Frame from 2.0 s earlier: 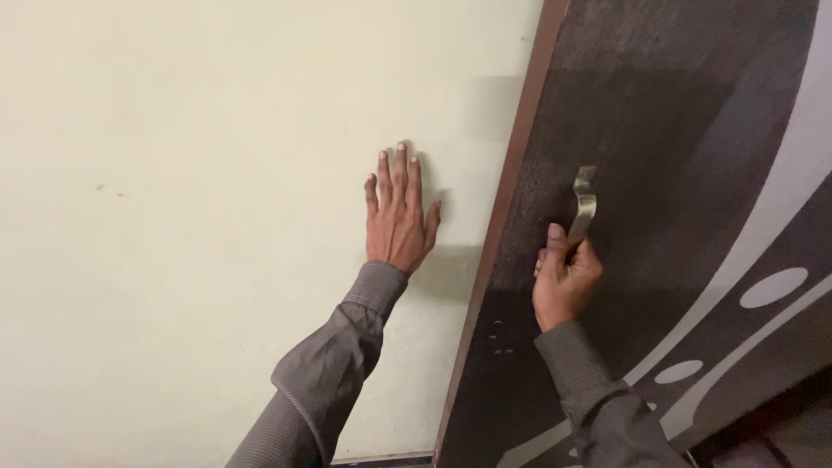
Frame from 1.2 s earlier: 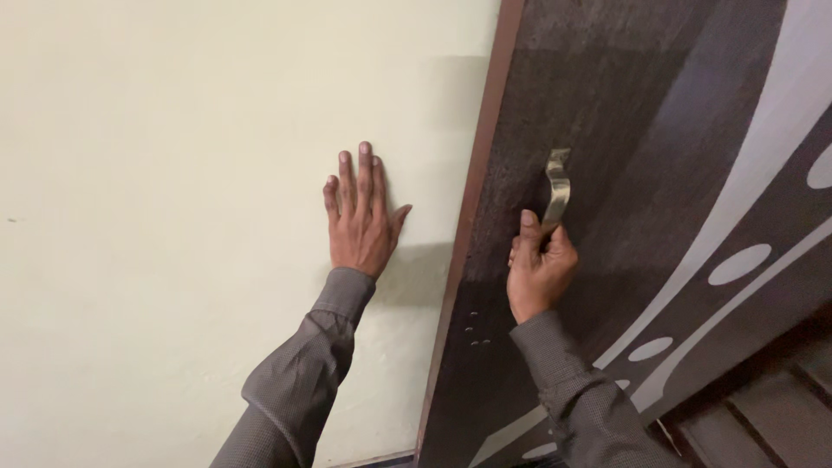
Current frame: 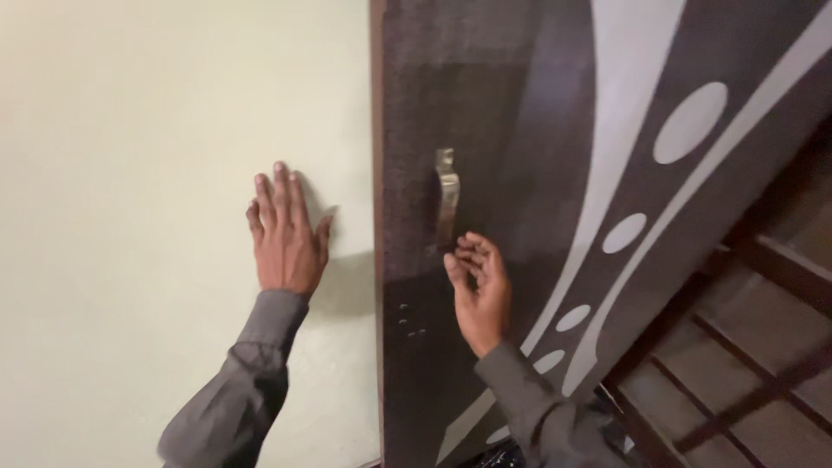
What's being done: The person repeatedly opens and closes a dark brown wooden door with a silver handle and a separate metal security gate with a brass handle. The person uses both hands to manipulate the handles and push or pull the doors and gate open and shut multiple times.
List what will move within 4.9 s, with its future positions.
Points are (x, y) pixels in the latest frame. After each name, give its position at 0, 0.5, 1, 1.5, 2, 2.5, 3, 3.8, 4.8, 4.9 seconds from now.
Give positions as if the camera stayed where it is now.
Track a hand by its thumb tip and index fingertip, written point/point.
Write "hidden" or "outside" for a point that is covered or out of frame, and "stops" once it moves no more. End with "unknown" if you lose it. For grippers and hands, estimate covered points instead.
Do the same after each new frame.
left hand: (328, 217)/(289, 178) (346, 264)/(329, 238) (496, 308)/(486, 275) (730, 384)/(726, 332) outside outside unknown
right hand: (449, 259)/(465, 238) (477, 321)/(493, 290) (574, 362)/(594, 333) (800, 453)/outside outside unknown

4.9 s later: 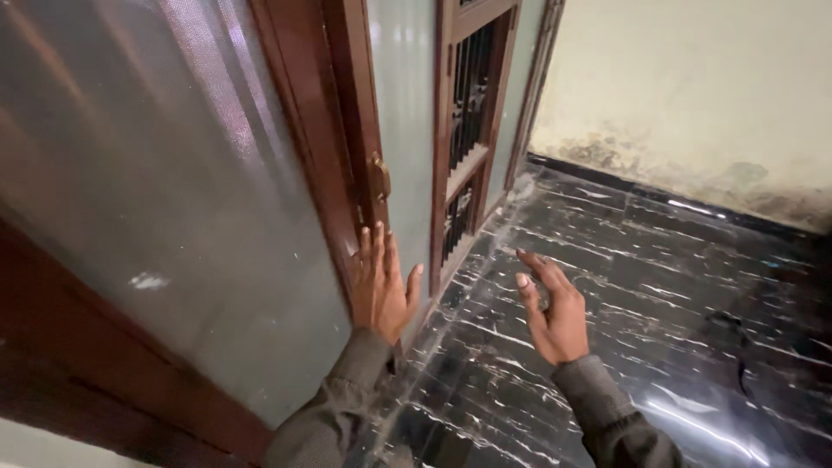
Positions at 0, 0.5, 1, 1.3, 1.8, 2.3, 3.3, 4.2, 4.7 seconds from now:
brown wooden window shutter with frosted glass and brass handle: (407, 143) (407, 143) (407, 143) (407, 143) (407, 143) (407, 143) (407, 143) (336, 159) (385, 148)
left hand: (418, 265)/(387, 230) (344, 283)/(307, 255) (298, 294)/(248, 278) (279, 291)/(227, 272) (249, 292)/(199, 271) (199, 319)/(151, 309) (141, 395)/(67, 399) (217, 304)/(172, 289) (379, 196)/(376, 175)
right hand: (522, 275)/(522, 252) (436, 257)/(434, 239) (370, 241)/(365, 222) (347, 252)/(343, 230) (298, 255)/(302, 247) (260, 284)/(269, 296) (223, 356)/(230, 364) (354, 299)/(340, 290) (434, 260)/(420, 259)

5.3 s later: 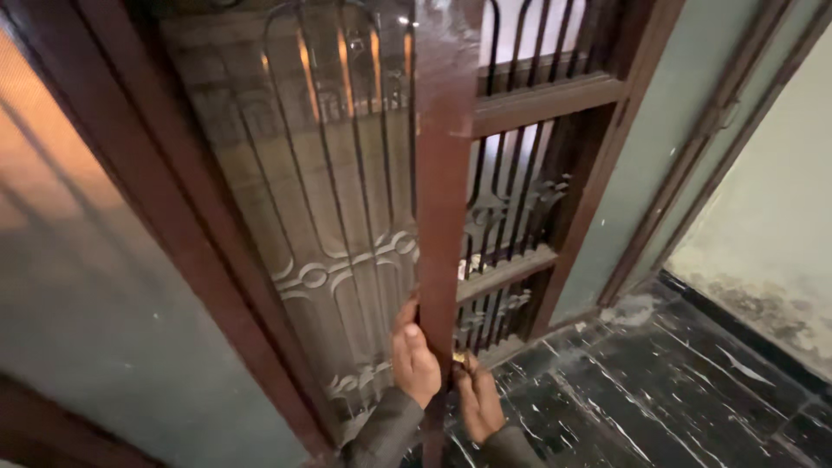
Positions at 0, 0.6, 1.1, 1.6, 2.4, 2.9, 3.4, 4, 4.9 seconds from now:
brown wooden window shutter with frosted glass and brass handle: (442, 221) (356, 216) (316, 214) (291, 210) (235, 232) (175, 271) (206, 350) stops
left hand: (411, 324)/(423, 289) (366, 322)/(357, 278) (375, 300)/(351, 269) (399, 319)/(360, 285) (398, 327)/(333, 303) (327, 329)/(268, 315) (446, 303)/(420, 269) (461, 270)/(437, 239) (456, 232)/(435, 214)
right hand: (458, 371)/(446, 361) (424, 373)/(425, 348) (457, 374)/(460, 350) (471, 379)/(488, 342) (482, 365)/(493, 323) (479, 343)/(493, 304) (496, 312)/(504, 276) (498, 283)/(504, 252) (497, 237)/(498, 215)

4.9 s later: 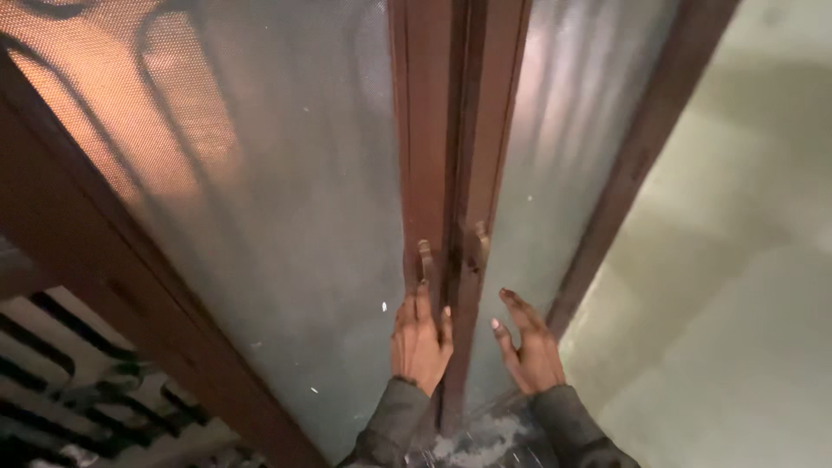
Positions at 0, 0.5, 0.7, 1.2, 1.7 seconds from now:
left hand: (445, 309)/(422, 281) (428, 267)/(413, 267) (423, 263)/(414, 269) (423, 268)/(412, 267) (428, 270)/(411, 268)
right hand: (497, 322)/(506, 292) (481, 258)/(489, 246) (473, 256)/(477, 260) stops

